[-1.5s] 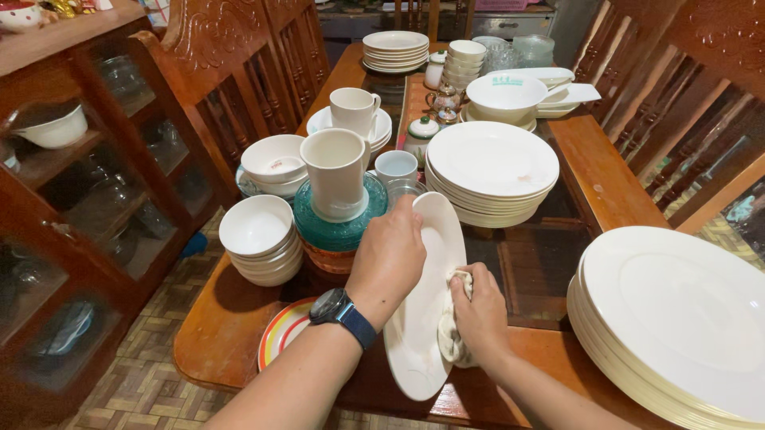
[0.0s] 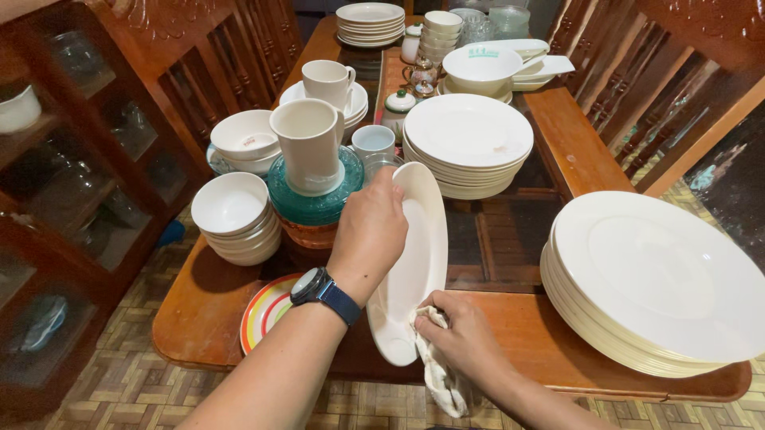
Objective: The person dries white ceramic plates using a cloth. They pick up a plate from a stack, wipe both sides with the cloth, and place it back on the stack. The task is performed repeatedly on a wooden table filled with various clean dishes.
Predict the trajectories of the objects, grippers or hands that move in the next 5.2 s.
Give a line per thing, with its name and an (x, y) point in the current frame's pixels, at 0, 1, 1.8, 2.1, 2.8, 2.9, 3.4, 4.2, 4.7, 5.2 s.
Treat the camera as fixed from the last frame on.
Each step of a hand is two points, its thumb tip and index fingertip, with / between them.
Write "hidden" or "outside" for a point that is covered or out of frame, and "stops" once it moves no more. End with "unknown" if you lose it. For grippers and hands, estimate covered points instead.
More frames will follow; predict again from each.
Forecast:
white ceramic plate: (409, 265) (435, 256) (460, 260) (469, 268) (464, 247) (465, 240) (460, 233) (450, 243) (447, 240) (443, 238)
cream drying cloth: (440, 364) (411, 276) (464, 240) (429, 232) (436, 229) (446, 212) (450, 188) (437, 204) stops
left hand: (399, 186)/(395, 181) (363, 175)/(373, 176) (348, 194)/(388, 196) (361, 195)/(396, 200) (394, 190)/(399, 185) (395, 185)/(400, 179) (383, 188)/(389, 185) (389, 195)/(388, 189) (393, 190)/(390, 187) (393, 189)/(391, 184)
right hand: (418, 320)/(424, 317) (395, 247)/(400, 230) (433, 195)/(439, 189) (397, 185)/(402, 173) (407, 191)/(408, 171) (411, 172)/(417, 158) (416, 149)/(423, 137) (406, 166)/(414, 155) stops

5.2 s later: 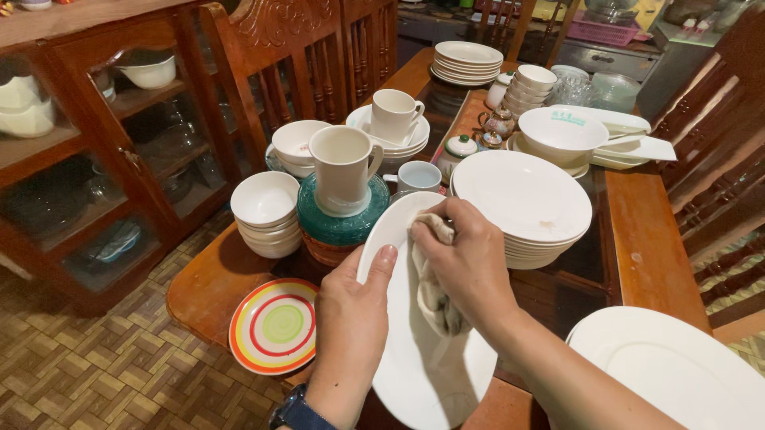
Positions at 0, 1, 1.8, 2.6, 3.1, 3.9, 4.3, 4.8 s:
white ceramic plate: (427, 313) (439, 311) (453, 312) (455, 314) (441, 317) (444, 319) stops
cream drying cloth: (436, 277) (423, 283) (419, 307) (428, 321) (447, 284) (454, 281) (447, 296) (465, 305)
left hand: (391, 249)/(397, 241) (387, 247)/(395, 241) (354, 235)/(391, 250) (354, 235)/(391, 251) (361, 237)/(389, 246) (403, 340)/(422, 280) (419, 352)/(429, 306) (425, 366)/(419, 340)
right hand: (418, 228)/(431, 225) (402, 232)/(415, 223) (391, 264)/(400, 251) (399, 274)/(401, 261) (427, 232)/(440, 226) (415, 241)/(418, 230) (416, 247)/(419, 237) (436, 254)/(442, 246)

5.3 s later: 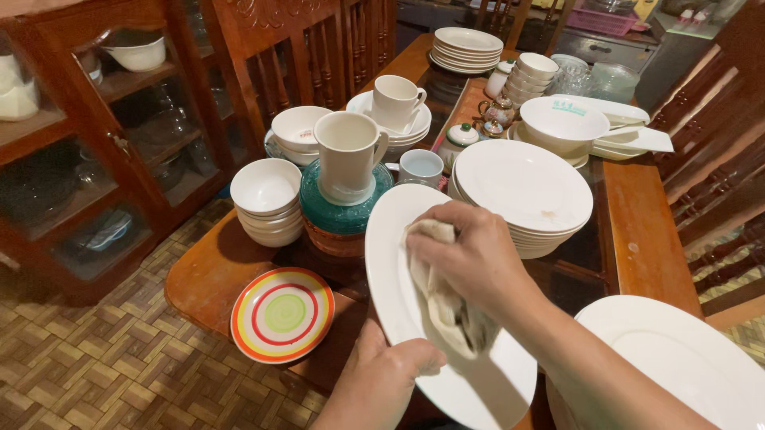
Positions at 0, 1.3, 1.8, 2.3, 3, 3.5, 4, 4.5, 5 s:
white ceramic plate: (448, 308) (443, 292) (448, 290) (438, 280) (446, 293) (437, 283) (441, 283) (435, 270) (452, 285)
cream drying cloth: (446, 290) (455, 259) (446, 266) (454, 304) (446, 264) (491, 282) (509, 278) (509, 299) (455, 253)
left hand: (432, 352)/(422, 299) (426, 336)/(426, 286) (432, 330)/(423, 271) (427, 321)/(425, 270) (431, 329)/(423, 277) (423, 321)/(419, 286) (430, 324)/(423, 284) (431, 318)/(422, 277) (440, 326)/(424, 265)
right hand: (412, 241)/(416, 230) (427, 212)/(433, 208) (421, 212)/(426, 205) (430, 244)/(438, 238) (423, 215)/(430, 211) (469, 241)/(477, 232) (488, 235)/(494, 227) (491, 245)/(499, 244) (430, 201)/(436, 193)

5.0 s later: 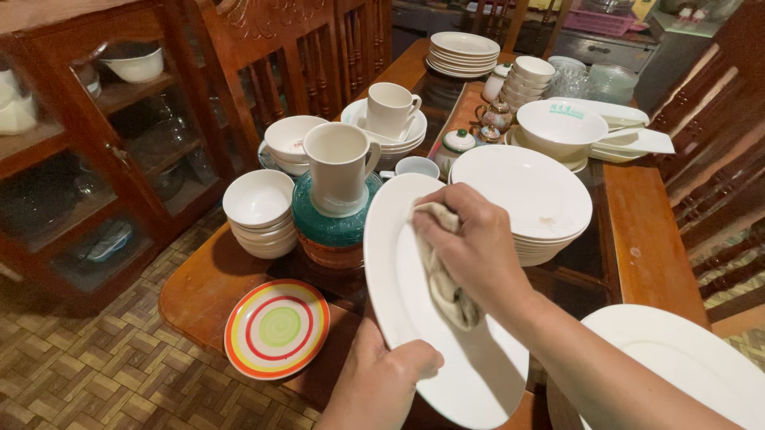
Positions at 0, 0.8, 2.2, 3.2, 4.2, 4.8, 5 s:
white ceramic plate: (445, 302) (442, 296) (432, 233) (562, 259) (414, 312) (434, 317) (435, 316)
cream drying cloth: (447, 269) (450, 256) (483, 325) (640, 296) (460, 262) (451, 268) (464, 266)
left hand: (431, 348)/(416, 280) (428, 344)/(415, 273) (422, 318)/(417, 271) (532, 302)/(524, 282) (421, 242)/(416, 243) (442, 228)/(432, 252) (442, 230)/(434, 250)
right hand: (421, 215)/(427, 206) (428, 206)/(431, 201) (476, 259)/(449, 268) (627, 231)/(595, 237) (492, 206)/(471, 215) (469, 229)/(467, 231) (471, 224)/(467, 212)

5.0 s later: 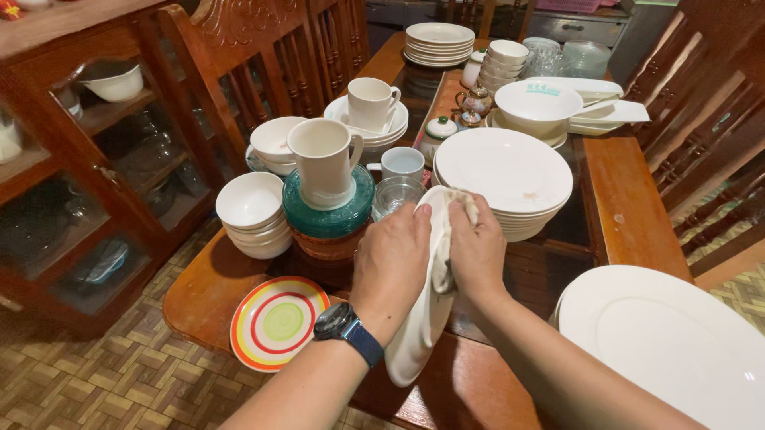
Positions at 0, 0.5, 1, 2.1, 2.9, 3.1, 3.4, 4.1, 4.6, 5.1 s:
white ceramic plate: (426, 289) (422, 294) (422, 289) (417, 290) (422, 287) (430, 291) (442, 280) (427, 301) (427, 300) (414, 297)
cream drying cloth: (449, 242) (436, 258) (450, 240) (433, 252) (453, 234) (474, 274) (485, 223) (449, 234) (465, 257) (427, 278)
left hand: (424, 208)/(419, 229) (442, 198)/(423, 227) (432, 209)/(416, 231) (415, 218)/(400, 230) (424, 230)/(414, 233) (426, 247)/(416, 253) (422, 283)/(411, 282) (424, 241)/(416, 244) (418, 232)/(409, 247) (410, 222)/(401, 234)
right hand: (452, 202)/(448, 192) (439, 214)/(427, 187) (456, 204)/(451, 185) (441, 206)/(437, 203) (456, 196)/(442, 195) (476, 216)/(462, 230) (461, 169)/(459, 185) (426, 178)/(420, 185) (480, 214)/(470, 216) (440, 234)/(442, 218)

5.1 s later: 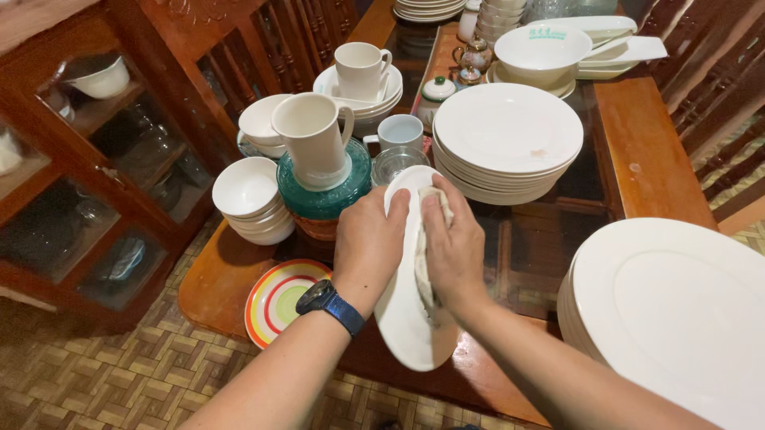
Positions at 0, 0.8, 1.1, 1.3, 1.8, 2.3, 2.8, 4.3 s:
white ceramic plate: (415, 269) (417, 270) (428, 272) (424, 273) (423, 275) (424, 277) (461, 246) (512, 130)
cream drying cloth: (428, 248) (420, 240) (456, 229) (451, 263) (448, 263) (460, 256) (495, 267) (591, 163)
left hand: (404, 191)/(397, 205) (407, 190)/(400, 204) (413, 195)/(404, 210) (405, 196)/(397, 211) (400, 199)/(392, 214) (394, 206)/(388, 220) (467, 221)/(453, 228) (461, 148)/(449, 126)
right hand: (436, 202)/(439, 184) (427, 198)/(426, 181) (460, 184)/(456, 183) (464, 221)/(459, 221) (457, 218)/(452, 214) (463, 219)/(458, 219) (508, 214)/(484, 221) (576, 140)/(583, 131)

